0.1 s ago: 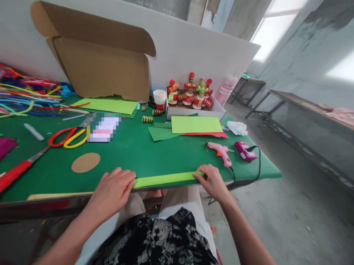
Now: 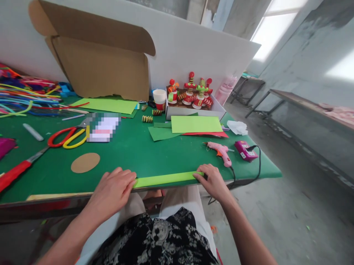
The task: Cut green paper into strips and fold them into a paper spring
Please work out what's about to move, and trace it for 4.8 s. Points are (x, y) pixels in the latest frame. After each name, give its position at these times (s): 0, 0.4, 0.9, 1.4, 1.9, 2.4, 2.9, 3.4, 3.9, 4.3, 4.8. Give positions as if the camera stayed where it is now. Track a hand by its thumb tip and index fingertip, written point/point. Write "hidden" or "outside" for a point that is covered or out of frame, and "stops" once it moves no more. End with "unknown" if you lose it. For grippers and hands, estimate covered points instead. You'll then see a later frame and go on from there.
left hand: (133, 179)/(130, 189) (133, 178)/(130, 187) (132, 179)/(131, 185) (130, 179)/(131, 181) (129, 179)/(129, 181) (130, 178)/(129, 183) (129, 179)/(129, 184) (128, 177)/(141, 171) (130, 182)/(152, 177) (152, 190)/(158, 177) (172, 188)/(180, 175)
right hand: (193, 171)/(197, 178) (193, 171)/(197, 178) (195, 171)/(201, 178) (196, 174)/(201, 181) (197, 174)/(201, 179) (198, 175)/(199, 174) (196, 179)/(191, 174) (196, 175)/(190, 172) (195, 180)/(190, 170) (194, 185)/(192, 169) (193, 187)/(191, 171)

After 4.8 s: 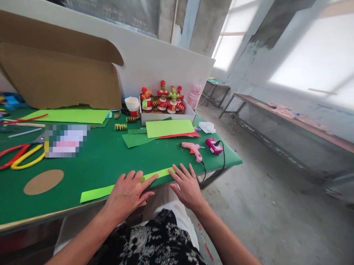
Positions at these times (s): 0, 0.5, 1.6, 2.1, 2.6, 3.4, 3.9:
folded light green paper strip: (138, 180) (138, 181) (138, 179) (129, 181) (128, 182) (135, 179) (136, 179)
left hand: (150, 189)/(157, 175) (148, 192)/(155, 176) (141, 195)/(139, 177) (83, 189)/(86, 194) (82, 189)/(87, 193) (127, 202)/(122, 180) (75, 202)/(84, 187)
right hand: (169, 184)/(167, 170) (144, 199)/(155, 171) (129, 169)/(127, 159) (121, 177)/(127, 158) (118, 183)/(126, 159) (122, 179)/(127, 159) (119, 180)/(126, 159)

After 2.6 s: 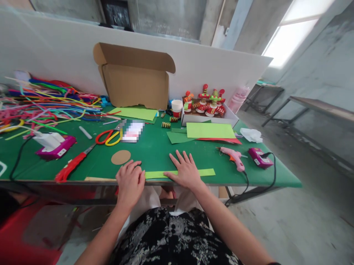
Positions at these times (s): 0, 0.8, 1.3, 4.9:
left hand: (141, 170)/(143, 174) (169, 191)/(167, 171) (137, 179)/(141, 169) (148, 203)/(142, 211)
right hand: (163, 172)/(170, 154) (166, 170)/(170, 154) (165, 170)/(169, 154) (215, 183)/(204, 184)

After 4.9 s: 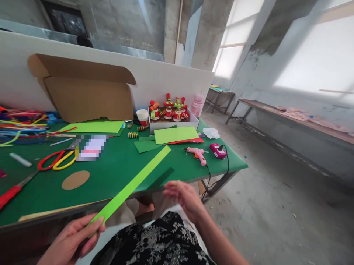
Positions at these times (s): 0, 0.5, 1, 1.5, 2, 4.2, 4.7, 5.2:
folded light green paper strip: (134, 184) (161, 189) (166, 194) (169, 194) (157, 185) (149, 182) (153, 177) (157, 177)
scissors with red and yellow handles: (64, 156) (64, 156) (64, 156) (64, 156) (64, 156) (64, 156) (45, 179) (19, 213)
left hand: (109, 219)/(104, 231) (138, 202)/(139, 201) (132, 192)/(132, 209) (123, 197)/(124, 214) (120, 212)/(113, 233) (122, 199)/(120, 217) unknown
right hand: (176, 179)/(169, 183) (152, 185)/(139, 186) (155, 192)/(141, 197) (158, 190)/(146, 193) (158, 177)/(154, 182) (130, 198)/(128, 207) (132, 201)/(134, 204) (131, 206)/(134, 208)

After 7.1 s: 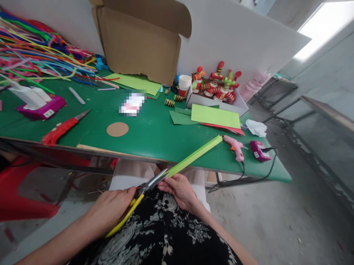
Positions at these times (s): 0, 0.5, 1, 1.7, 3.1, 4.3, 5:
folded light green paper strip: (192, 158) (193, 158) (193, 159) (187, 161) (186, 162) (186, 162) (185, 165)
right hand: (162, 175)/(161, 178) (163, 176)/(161, 178) (171, 169)/(170, 173) (168, 174)/(166, 175) (172, 171)/(171, 173) (169, 174)/(168, 174) (174, 170)/(173, 172)

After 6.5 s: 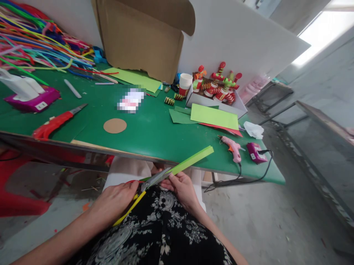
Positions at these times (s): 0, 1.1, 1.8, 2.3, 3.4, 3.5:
folded light green paper strip: (181, 166) (181, 167) (177, 169) (177, 168) (170, 175) (170, 174)
scissors with red and yellow handles: (142, 191) (142, 191) (138, 191) (138, 191) (100, 139) (86, 127)
left hand: (128, 193)/(136, 189) (131, 195)/(137, 192) (125, 193)/(132, 189) (126, 193)/(132, 191) (99, 145)/(89, 146) (88, 131)/(79, 132)
right hand: (168, 174)/(166, 173) (168, 172)/(167, 173) (177, 167)/(175, 170) (176, 167)/(175, 170) (171, 173)/(169, 176) (171, 173)/(168, 176)

